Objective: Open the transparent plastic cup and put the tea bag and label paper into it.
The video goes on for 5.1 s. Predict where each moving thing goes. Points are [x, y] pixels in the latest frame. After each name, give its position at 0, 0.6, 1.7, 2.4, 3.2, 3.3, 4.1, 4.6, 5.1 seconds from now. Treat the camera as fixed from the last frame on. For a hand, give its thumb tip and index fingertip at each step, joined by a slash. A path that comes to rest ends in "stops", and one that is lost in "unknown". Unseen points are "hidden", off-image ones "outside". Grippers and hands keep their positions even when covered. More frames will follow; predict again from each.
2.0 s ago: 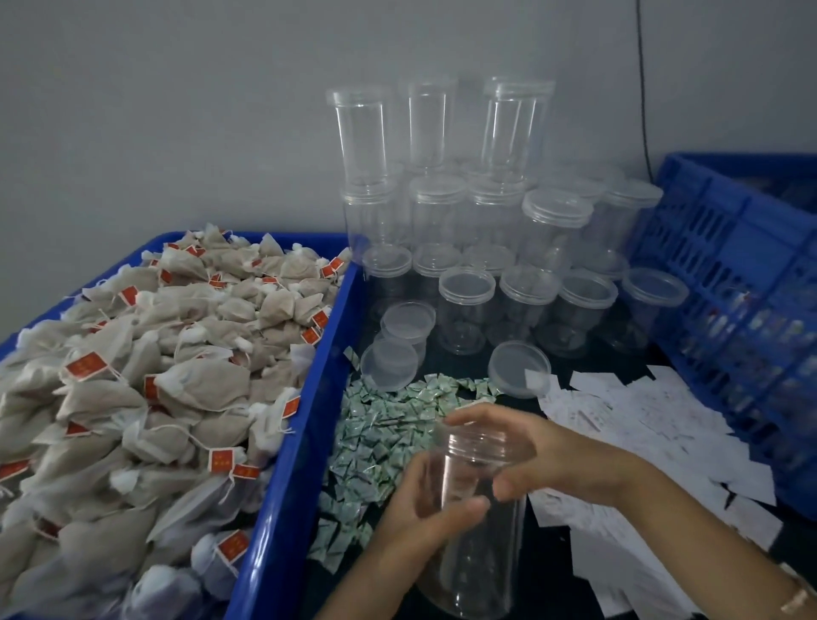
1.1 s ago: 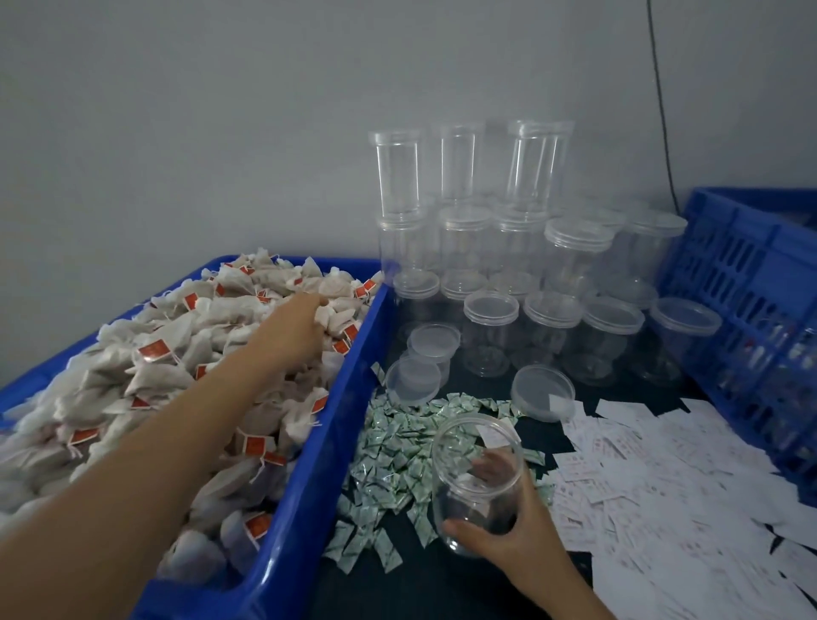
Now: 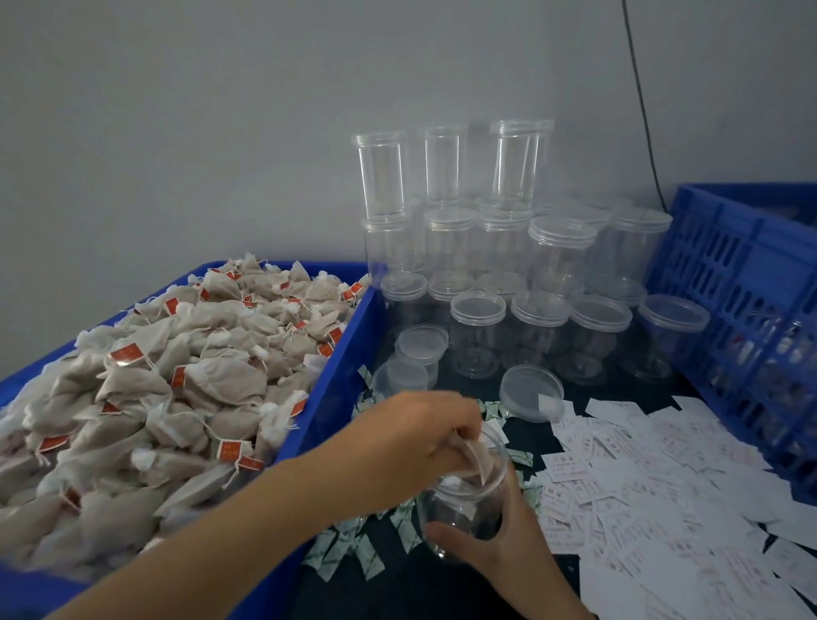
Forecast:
tea bag: [470, 458] [461, 500] [464, 515] hidden hidden hidden hidden hidden hidden
tea bag: hidden hidden [459, 468] [464, 483] [470, 490] [470, 490] [469, 491] [466, 507] [467, 510]
tea bag: hidden hidden hidden hidden hidden hidden [460, 376] [475, 456] [476, 457]
left hand: [474, 456]/[475, 444] [332, 352]/[336, 305] [455, 411]/[457, 399] [311, 333]/[307, 343] [304, 376]/[301, 384] [302, 379]/[302, 385] [455, 367]/[455, 351] [412, 371]/[420, 359] [281, 375]/[289, 357]
right hand: [424, 541]/[457, 457] [421, 550]/[463, 457] [422, 543]/[460, 448] [421, 540]/[461, 450] [422, 537]/[462, 451] [424, 536]/[462, 452] [423, 539]/[461, 452] [423, 533]/[466, 450] [424, 536]/[472, 436]

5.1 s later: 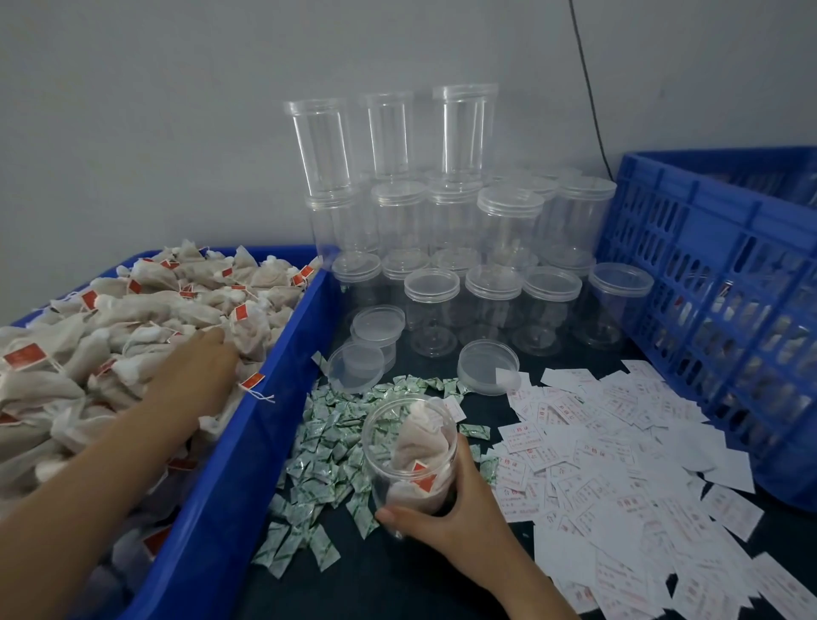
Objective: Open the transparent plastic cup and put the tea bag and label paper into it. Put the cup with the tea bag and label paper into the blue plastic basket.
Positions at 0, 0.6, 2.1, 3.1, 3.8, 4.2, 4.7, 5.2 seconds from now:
clear plastic cup: [411, 465] [410, 468] [417, 452] [411, 468] [409, 469] [413, 463] [458, 431] [713, 286]
tea bag: hidden [344, 328] [421, 442] [412, 448] [413, 455] [416, 451] [455, 431] [710, 279]
small green sachet: hidden hidden [468, 412] hidden hidden hidden hidden [653, 349]
white label paper: hidden hidden hidden hidden hidden [412, 431] [476, 412] [730, 242]
left hand: [221, 368]/[230, 348] [351, 329]/[340, 321] [463, 451]/[425, 471] [461, 488]/[407, 374] [451, 516]/[379, 388] [452, 511]/[392, 406] [506, 495]/[428, 364] [738, 345]/[631, 228]
right hand: [371, 522]/[419, 415] [368, 525]/[411, 437] [463, 416]/[465, 410] [432, 435]/[422, 425] [449, 412]/[447, 409] [437, 427]/[430, 426] [499, 409]/[480, 334] [737, 247]/[683, 178]

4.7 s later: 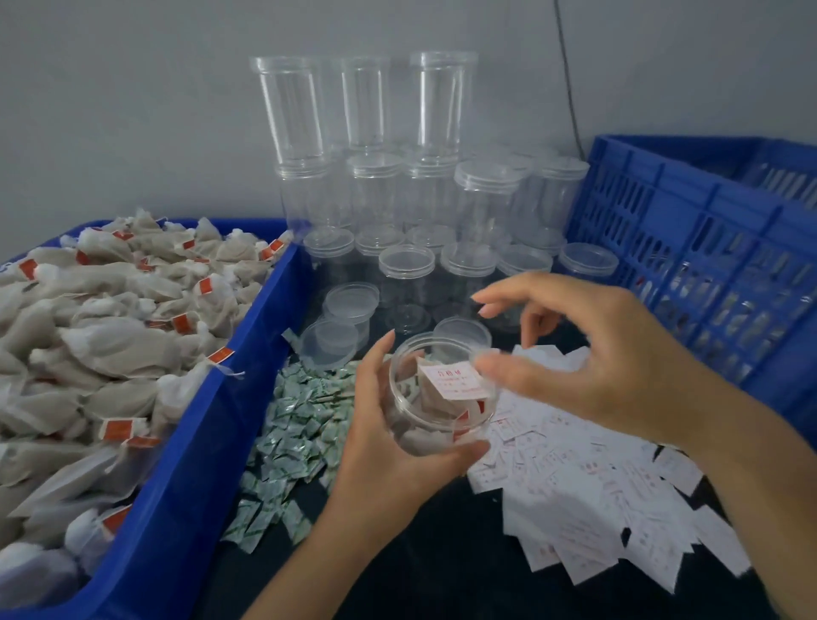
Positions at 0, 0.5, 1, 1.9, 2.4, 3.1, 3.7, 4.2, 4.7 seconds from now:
clear plastic cup: [439, 399] [686, 254] outside hidden hidden hidden hidden hidden hidden
clear plastic cup: [485, 211] [485, 211] [485, 211] [485, 211] [485, 211] [486, 199] [473, 250] [446, 402] [450, 446]
clear plastic lid: [488, 175] [488, 175] [488, 175] [488, 175] [488, 175] [486, 167] [474, 181] [466, 339] [459, 416]
tea bag: [437, 399] [684, 246] outside hidden hidden hidden hidden hidden hidden
small green sachet: hidden [629, 314] [770, 154] hidden hidden hidden hidden hidden hidden
white label paper: [457, 380] [704, 211] outside hidden hidden hidden hidden hidden hidden
left hand: [485, 458]/[409, 333] [705, 310]/[611, 199] [765, 174]/[778, 137] [734, 164]/[720, 152] [719, 170]/[710, 151] [470, 186]/[462, 154] [536, 219]/[470, 159] [502, 405]/[476, 302] [502, 490]/[459, 357]
right hand: [484, 371]/[464, 301] [714, 211]/[664, 147] [814, 71]/outside unknown

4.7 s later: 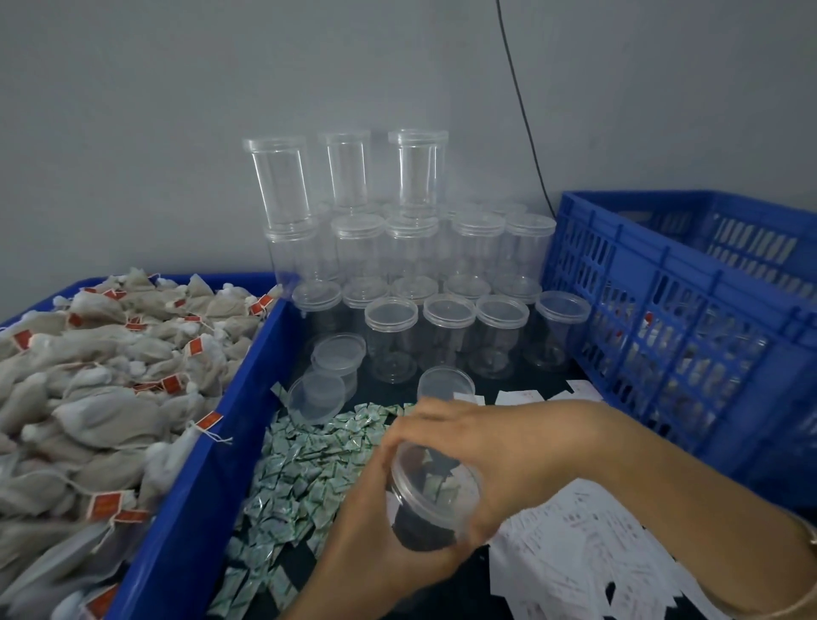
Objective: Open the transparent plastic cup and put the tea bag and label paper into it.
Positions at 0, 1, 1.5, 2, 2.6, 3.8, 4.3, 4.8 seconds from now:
clear plastic cup: [431, 509] [425, 519] [382, 516] [378, 521] [390, 520] [387, 504] stops
clear plastic lid: [437, 483] [423, 490] [379, 395] [324, 335] [337, 347] stops
left hand: [480, 558]/[434, 426] [463, 572]/[424, 451] [408, 529]/[369, 448] [398, 540]/[357, 450] [417, 540]/[371, 449] [194, 396]/[186, 392] [193, 359]/[182, 382] [333, 392]/[333, 392]
right hand: [464, 557]/[380, 457] [401, 559]/[400, 463] [388, 389]/[419, 372] [349, 351]/[334, 348] [394, 406]/[366, 433] [342, 588]/[385, 470] [341, 590]/[387, 468] [341, 578]/[386, 462]

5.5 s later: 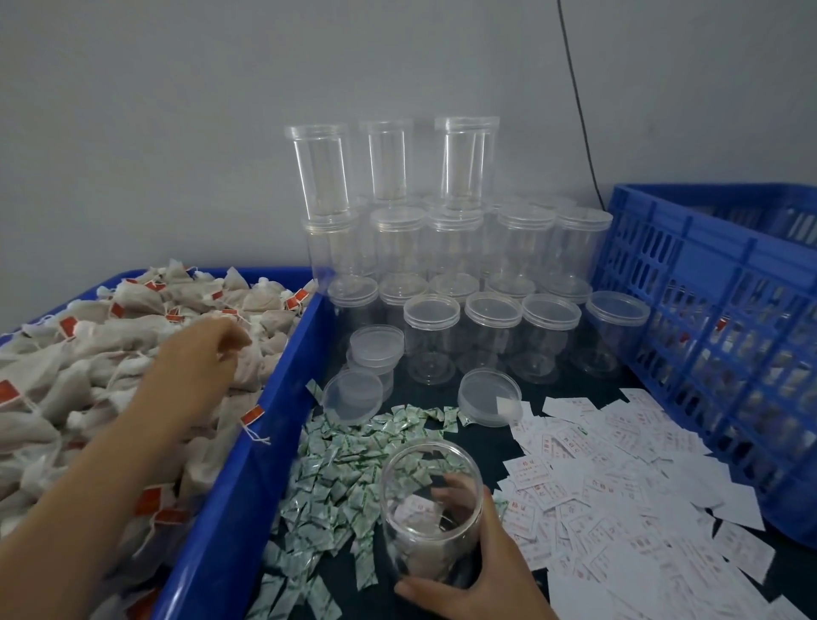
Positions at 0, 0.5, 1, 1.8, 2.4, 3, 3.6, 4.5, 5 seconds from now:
tea bag: hidden hidden [278, 320] [441, 528] [442, 529] [441, 528] hidden hidden hidden
tea bag: hidden hidden hidden hidden hidden [238, 342] [427, 510] stops
tea bag: hidden hidden hidden hidden hidden hidden hidden [250, 375] [409, 411]
left hand: [240, 354]/[252, 338] [240, 392]/[242, 382] [280, 326]/[270, 327] [227, 376]/[240, 343] [224, 403]/[227, 381] [255, 346]/[234, 346] [333, 371]/[359, 335] [253, 372]/[253, 383] [410, 388]/[412, 387]

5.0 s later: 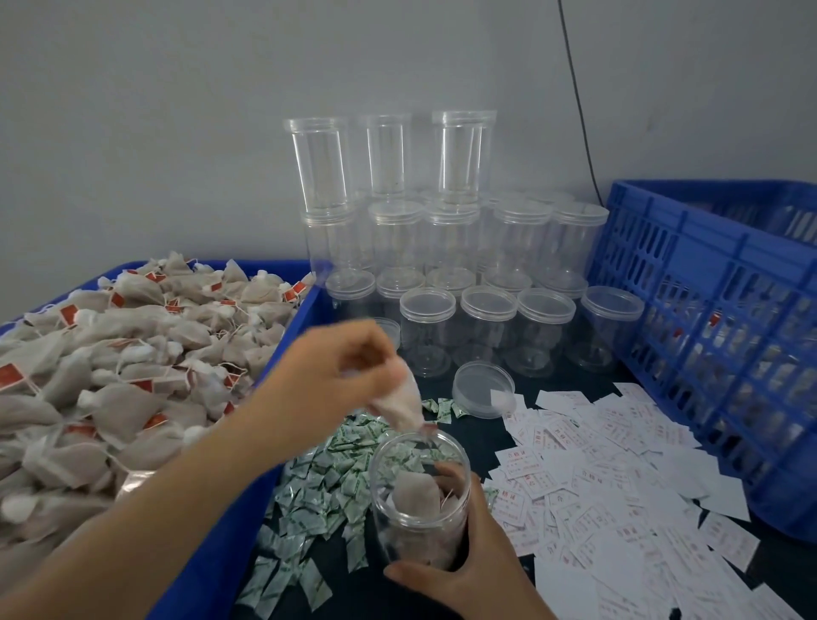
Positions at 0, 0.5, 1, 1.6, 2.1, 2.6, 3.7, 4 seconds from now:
tea bag: [398, 398] [416, 487] [416, 486] hidden hidden hidden hidden hidden
tea bag: hidden hidden [245, 327] [424, 492] stops
small green sachet: hidden hidden hidden hidden hidden hidden [430, 396] [415, 442]
left hand: [400, 375]/[402, 374] [225, 398]/[228, 409] [230, 366]/[238, 357] [446, 423]/[435, 384] [481, 509]/[431, 407] [478, 504]/[433, 423] [476, 504]/[437, 422] [470, 502]/[447, 426]
right hand: [380, 589]/[422, 464] [380, 584]/[427, 448] [380, 585]/[429, 448] [381, 577]/[416, 462] [386, 617]/[422, 476] [468, 462]/[438, 441] [435, 397]/[434, 380] [424, 448]/[413, 445]

